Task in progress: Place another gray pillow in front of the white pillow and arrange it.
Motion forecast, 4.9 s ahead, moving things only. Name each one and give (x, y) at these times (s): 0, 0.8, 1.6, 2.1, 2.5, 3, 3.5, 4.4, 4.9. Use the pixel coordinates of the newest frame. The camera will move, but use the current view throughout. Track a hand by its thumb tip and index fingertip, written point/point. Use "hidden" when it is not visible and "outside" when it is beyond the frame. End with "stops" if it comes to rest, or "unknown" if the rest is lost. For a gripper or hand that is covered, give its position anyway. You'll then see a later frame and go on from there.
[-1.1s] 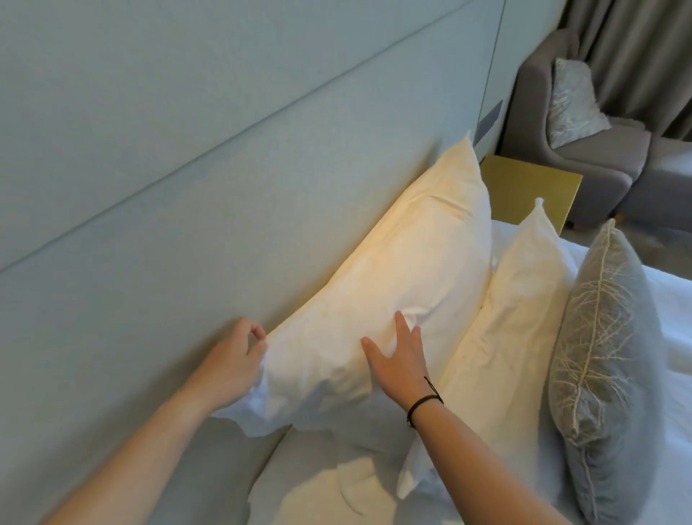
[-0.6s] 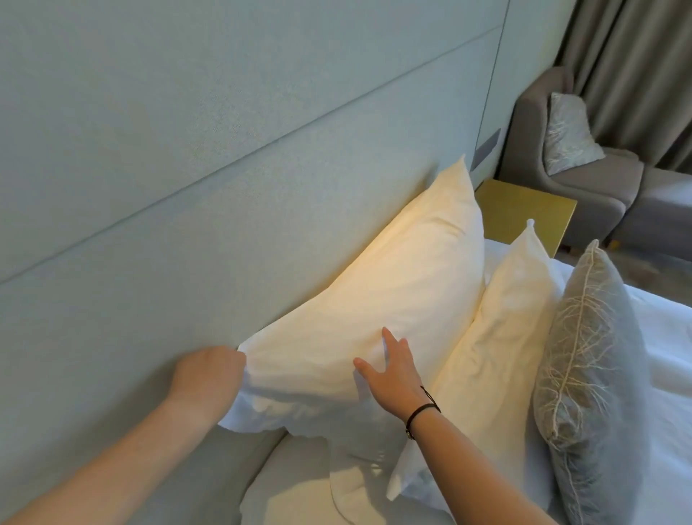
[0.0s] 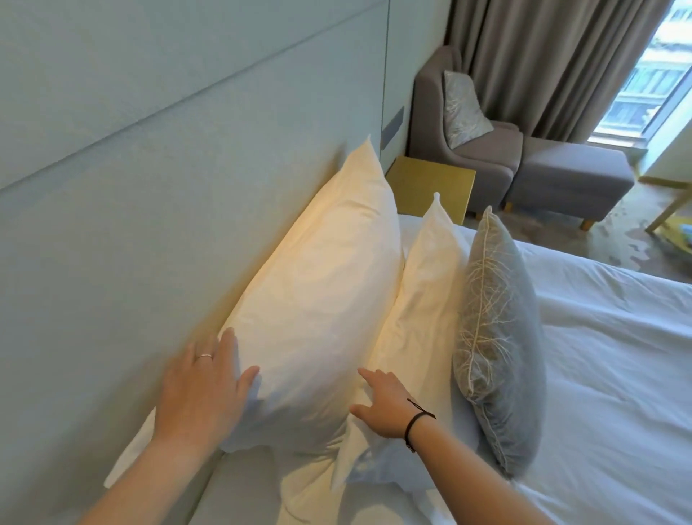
white pillow: (416, 330) (403, 360) (403, 359) (400, 371) (409, 378) (427, 356) (429, 332) (423, 342) (420, 356)
left hand: (251, 363)/(227, 346) (382, 420)/(364, 413) (394, 430)/(368, 430) (326, 409)/(309, 441) (340, 420)/(327, 439) (429, 295)/(410, 296) (448, 232)/(451, 222) (422, 292)/(416, 282) (360, 314)/(374, 313)
right hand: (350, 405)/(359, 366) (417, 311)/(412, 315) (424, 306)/(419, 313) (389, 367)/(403, 332) (406, 377)/(401, 347) (483, 338)/(519, 302) (491, 344)/(521, 302) (491, 355)/(516, 317) (486, 350)/(513, 318)

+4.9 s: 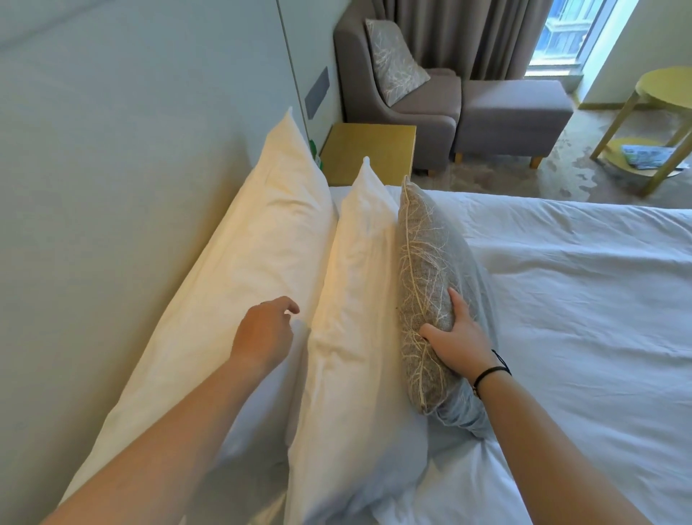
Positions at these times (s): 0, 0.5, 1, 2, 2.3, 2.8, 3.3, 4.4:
white pillow: (232, 298) (232, 298) (232, 298) (232, 298) (232, 298) (232, 298) (232, 298) (228, 330)
white pillow: (355, 346) (363, 355) (322, 286) (322, 286) (322, 286) (316, 337) (311, 370) (304, 385)
gray pillow with branch pattern: (441, 303) (451, 300) (440, 321) (388, 311) (395, 311) (404, 297) (399, 302) (412, 327)
left hand: (279, 314)/(296, 309) (303, 362)/(315, 357) (385, 337)/(367, 343) (373, 305)/(338, 331) (390, 319)/(357, 339) (299, 482)/(263, 445) (247, 522)/outside outside
right hand: (421, 326)/(448, 284) (461, 330)/(475, 340) (419, 348)/(434, 341) (407, 307)/(403, 310) (433, 309)/(434, 311) (343, 351)/(413, 309) (340, 362)/(401, 312) (346, 392)/(414, 355)

